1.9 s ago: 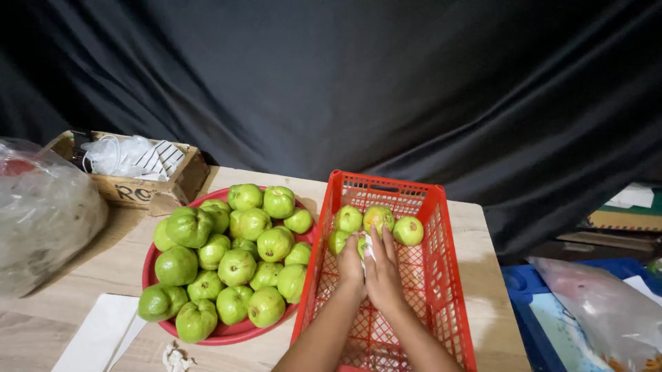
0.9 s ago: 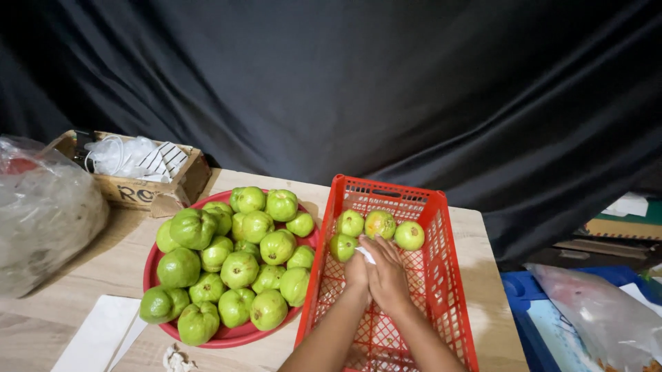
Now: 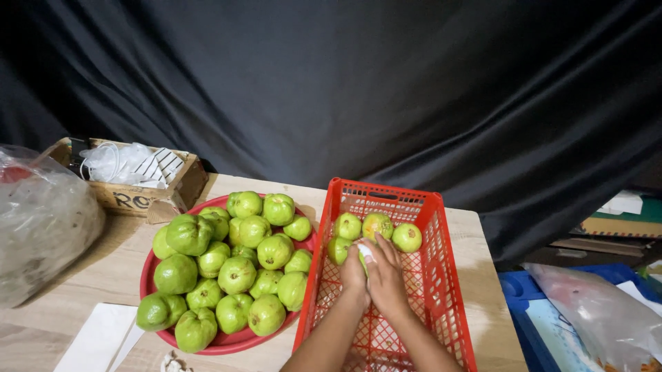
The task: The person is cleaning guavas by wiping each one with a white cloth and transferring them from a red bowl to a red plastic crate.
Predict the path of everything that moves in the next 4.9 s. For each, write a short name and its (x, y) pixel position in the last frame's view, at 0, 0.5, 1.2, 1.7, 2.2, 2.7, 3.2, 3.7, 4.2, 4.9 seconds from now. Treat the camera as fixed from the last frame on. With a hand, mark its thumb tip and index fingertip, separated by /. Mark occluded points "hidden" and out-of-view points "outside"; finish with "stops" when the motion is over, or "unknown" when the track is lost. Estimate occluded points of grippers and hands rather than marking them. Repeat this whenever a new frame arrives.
smooth green guava: (365, 262) (387, 274) (369, 261) (385, 266) (392, 261) (399, 270) (393, 260) (399, 265) (389, 258) (394, 273)
white wiping cloth: (364, 251) (394, 286) (378, 263) (397, 254) (405, 257) (421, 259) (421, 257) (411, 258) (420, 260) (407, 269)
left hand: (356, 246)/(367, 249) (388, 250)/(390, 253) (358, 241)/(373, 243) (356, 238)/(369, 250) (406, 255)/(392, 244) (402, 255)/(400, 252) (374, 237)/(399, 253) (387, 242)/(401, 247) (368, 232)/(376, 238) (392, 249)/(383, 256)
right hand: (372, 260)/(364, 239) (402, 251)/(392, 247) (373, 252)/(376, 236) (404, 248)/(386, 241) (421, 245)/(408, 245) (426, 246)/(417, 249) (437, 251)/(417, 248) (426, 246)/(410, 248) (441, 255)/(423, 243) (403, 252)/(395, 252)

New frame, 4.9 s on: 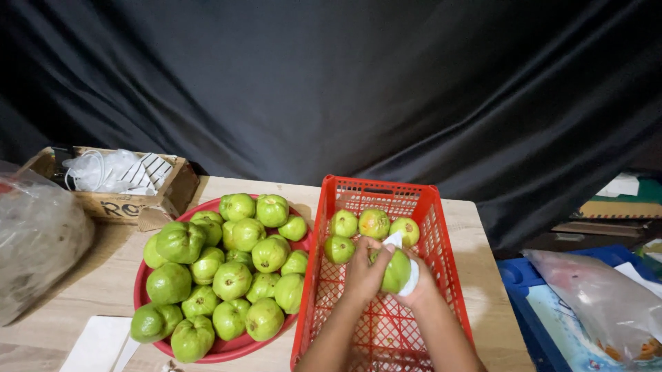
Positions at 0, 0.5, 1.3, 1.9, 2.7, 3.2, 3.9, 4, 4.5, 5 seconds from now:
smooth green guava: (393, 270) (374, 259) (390, 262) (407, 256) (397, 246) (395, 259) (388, 259) (381, 258) (382, 262) (368, 257)
white wiping cloth: (407, 265) (374, 246) (399, 255) (422, 257) (413, 243) (418, 252) (404, 245) (392, 242) (390, 240) (382, 243)
left hand: (391, 246)/(381, 253) (365, 241)/(376, 246) (376, 238)/(382, 247) (403, 263)/(408, 238) (396, 260)/(396, 236) (407, 260)/(394, 240) (400, 251)/(381, 241) (386, 243)/(381, 242) (381, 242)/(384, 242) (347, 234)/(361, 237)
right hand: (402, 247)/(394, 247) (380, 250)/(375, 233) (407, 246)/(399, 241) (434, 248)/(415, 239) (394, 242)/(401, 225) (438, 246)/(419, 243) (418, 242)/(404, 237) (386, 246)/(390, 230) (397, 242)/(391, 238) (374, 249)/(369, 232)

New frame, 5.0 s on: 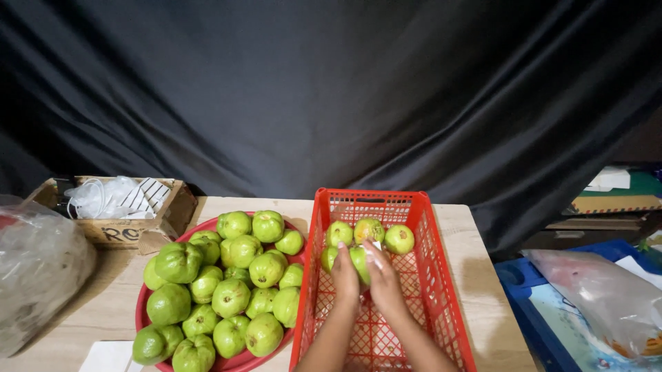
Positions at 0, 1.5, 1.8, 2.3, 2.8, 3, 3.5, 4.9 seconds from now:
smooth green guava: (361, 266) (373, 268) (357, 257) (352, 258) (377, 278) (381, 281) (370, 270) (379, 270)
white wiping cloth: (373, 251) (383, 291) (367, 278) (365, 258) (388, 286) (395, 282) (390, 290) (392, 270)
left hand: (339, 244)/(354, 247) (353, 256)/(368, 246) (335, 248)/(346, 241) (330, 250)/(344, 242) (368, 258)/(379, 251) (376, 263)/(387, 255) (349, 255)/(367, 247) (383, 260)/(370, 254)
right hand: (366, 257)/(361, 241) (374, 254)/(360, 254) (371, 258)/(355, 256) (360, 260)/(357, 238) (384, 252)/(377, 258) (385, 254)/(381, 256) (375, 256)/(369, 257) (402, 252)/(386, 246)

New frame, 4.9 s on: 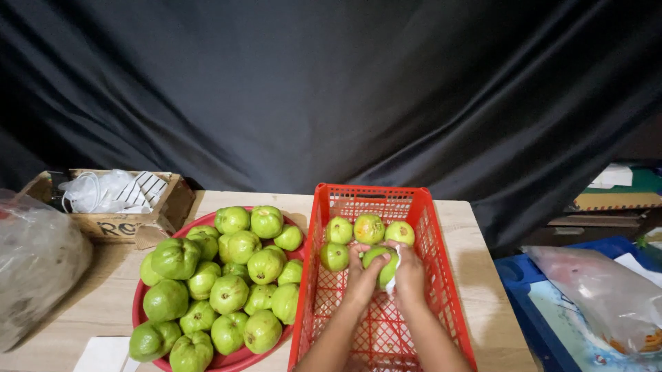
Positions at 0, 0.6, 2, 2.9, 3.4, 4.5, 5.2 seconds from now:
smooth green guava: (381, 266) (370, 266) (380, 272) (367, 262) (388, 277) (373, 257) (386, 272)
white wiping cloth: (394, 266) (382, 254) (397, 270) (378, 261) (410, 268) (389, 263) (414, 256)
left hand: (386, 256)/(372, 250) (367, 252)/(374, 252) (369, 248)/(381, 251) (361, 246)/(358, 248) (377, 257)/(386, 257) (370, 244)/(378, 247) (391, 270)/(388, 253)
right hand: (405, 248)/(388, 242) (374, 256)/(368, 244) (388, 246)/(377, 241) (372, 257)/(370, 237) (397, 249)/(387, 246) (394, 244)/(382, 232) (406, 244)/(403, 242)

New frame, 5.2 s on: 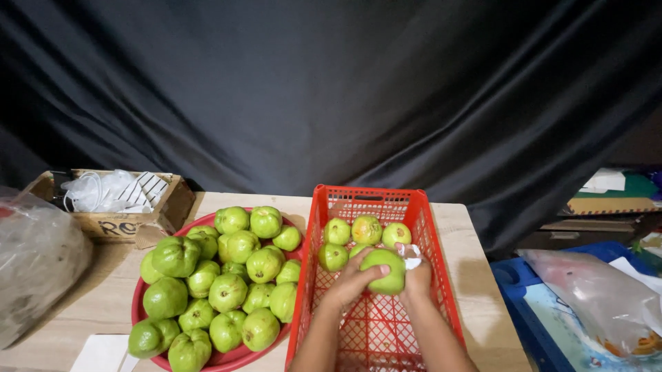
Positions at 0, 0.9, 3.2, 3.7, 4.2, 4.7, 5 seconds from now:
smooth green guava: (384, 272) (367, 249) (399, 268) stops
large ridged green guava: (176, 256) (176, 256) (176, 256) (176, 256) (173, 258) (256, 207) (356, 228)
white wiping cloth: (411, 257) hidden (375, 337) (352, 299) (349, 303) (361, 312) (386, 275)
left hand: (388, 269)/(386, 253) (383, 266)/(355, 231) (390, 279)/(381, 252) (216, 255)/(153, 238) (205, 262)/(156, 245) (279, 216)/(231, 194) (353, 223)/(341, 217)
right hand: (403, 245)/(400, 243) (391, 241)/(366, 240) (372, 359)/(366, 336) (339, 307)/(339, 299) (336, 310)/(337, 303) (339, 289)/(336, 286) (395, 250)/(396, 243)

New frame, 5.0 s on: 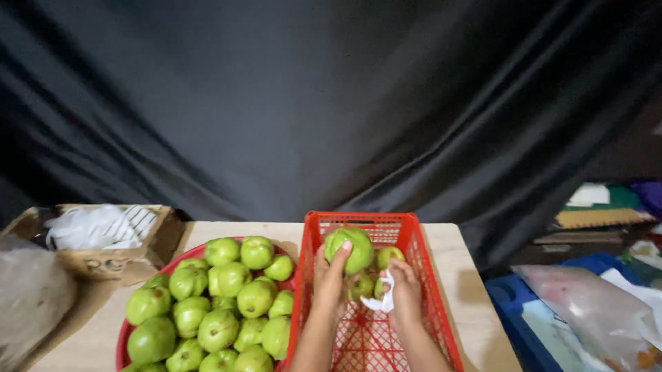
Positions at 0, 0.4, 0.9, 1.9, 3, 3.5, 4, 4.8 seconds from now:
large ridged green guava: (349, 249) (372, 283) (357, 282) (364, 295) (374, 295) (375, 297) (361, 286) (361, 292)
white wiping cloth: (382, 295) (403, 273) (363, 276) (374, 274) (388, 303) (387, 294) (371, 280) (370, 295)
left hand: (346, 244)/(333, 238) (355, 271)/(368, 271) (346, 267)/(359, 268) (366, 276)/(362, 280) (368, 272)/(366, 275) (370, 266)/(365, 278) (345, 268)/(366, 272) (349, 268)/(359, 282)
right hand: (390, 268)/(390, 261) (400, 276)/(410, 254) (354, 284)/(345, 264) (375, 271)/(366, 267) (389, 273)/(380, 277) (394, 268)/(380, 269) (362, 284)/(356, 266) (363, 280)/(364, 264)

